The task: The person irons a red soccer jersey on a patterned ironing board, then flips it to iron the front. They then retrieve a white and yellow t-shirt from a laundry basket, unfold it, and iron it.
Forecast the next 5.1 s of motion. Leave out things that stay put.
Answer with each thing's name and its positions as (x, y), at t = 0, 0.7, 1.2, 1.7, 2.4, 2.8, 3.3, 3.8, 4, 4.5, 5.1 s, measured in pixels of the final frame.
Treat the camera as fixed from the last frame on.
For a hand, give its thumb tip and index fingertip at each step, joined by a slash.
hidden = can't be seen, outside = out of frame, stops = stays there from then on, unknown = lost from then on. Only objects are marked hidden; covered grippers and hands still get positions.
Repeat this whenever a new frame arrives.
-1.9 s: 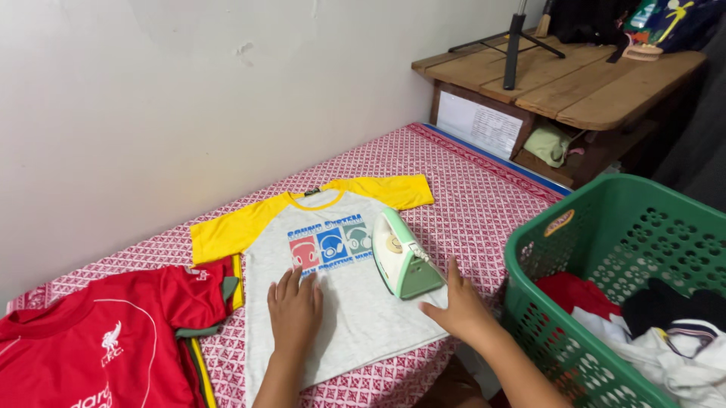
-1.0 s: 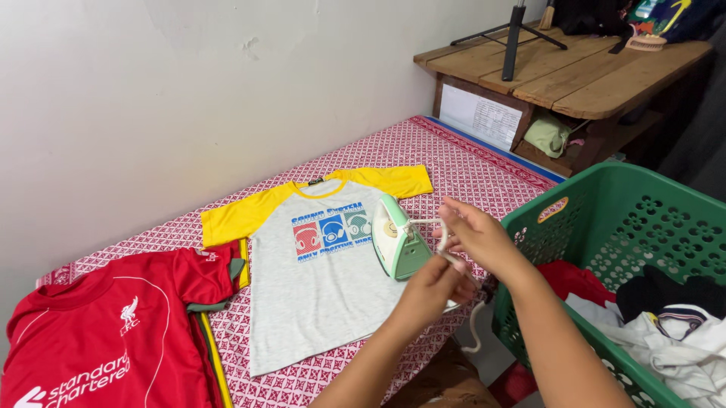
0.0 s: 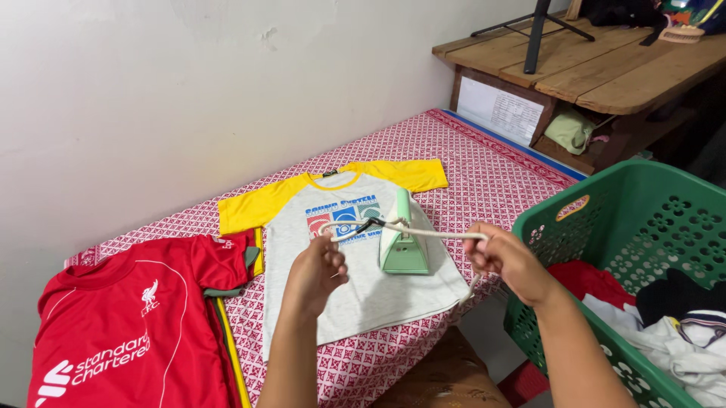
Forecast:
green and white iron: (403, 238) (403, 238) (403, 238) (403, 238) (403, 238) (403, 238) (403, 238) (404, 239) (402, 234) (402, 236) (399, 218)
white iron power cord: (391, 227) (381, 183) (363, 259) (300, 277) (311, 303) (315, 305) (315, 304) (321, 325) (328, 322) (339, 323) (345, 318)
left hand: (326, 234)/(328, 252) (431, 287)/(428, 273) (377, 303)/(371, 310) (213, 285)/(248, 256) (203, 260)/(228, 248) (210, 271)/(232, 258) (215, 269)/(236, 251) (246, 253)/(263, 246) (259, 258)/(267, 240) (303, 268)/(288, 241) (314, 274)/(303, 246)
right hand: (476, 244)/(467, 251) (408, 196)/(397, 207) (360, 230)/(367, 223) (324, 300)/(311, 283) (435, 278)/(413, 261) (462, 266)/(437, 244) (448, 247)/(421, 226) (395, 226)/(418, 194) (399, 225)/(416, 194) (400, 233)/(411, 192) (400, 212)/(406, 175)

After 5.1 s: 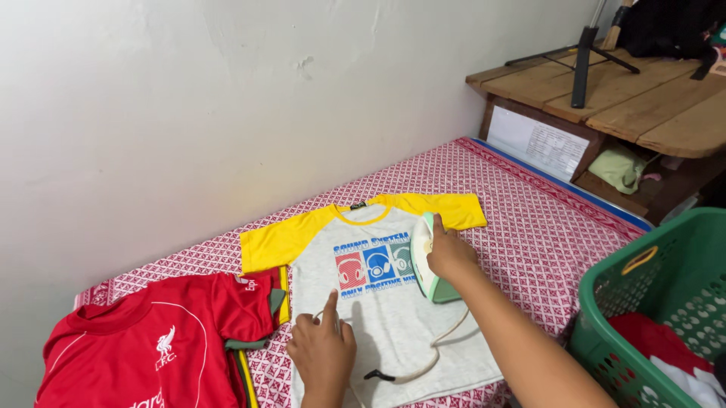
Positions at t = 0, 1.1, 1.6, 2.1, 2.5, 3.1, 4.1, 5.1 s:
green and white iron: (433, 260) (438, 257) (441, 269) (448, 289) (438, 261) (436, 257) (441, 264) (452, 299)
white iron power cord: (377, 375) (383, 367) (384, 362) stops
left hand: (343, 324)/(332, 292) (331, 328)/(342, 294) stops
right hand: (435, 254)/(441, 214) (442, 251)/(444, 210) (447, 268)/(448, 222) (456, 289)/(457, 238) (446, 259)/(445, 215) (441, 253)/(442, 211) (448, 267)/(448, 219) (466, 296)/(462, 248)

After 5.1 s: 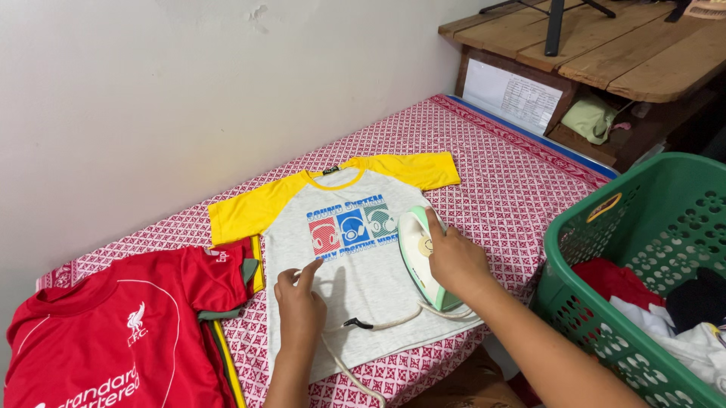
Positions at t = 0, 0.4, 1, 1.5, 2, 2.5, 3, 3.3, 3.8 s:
green and white iron: (425, 258) (430, 257) (437, 254) stops
right hand: (438, 255)/(433, 209) (441, 251)/(444, 209) (453, 247)/(439, 201) (453, 248)/(446, 205) (452, 246)/(449, 204) (452, 246)/(452, 204) (451, 247)/(444, 203) stops

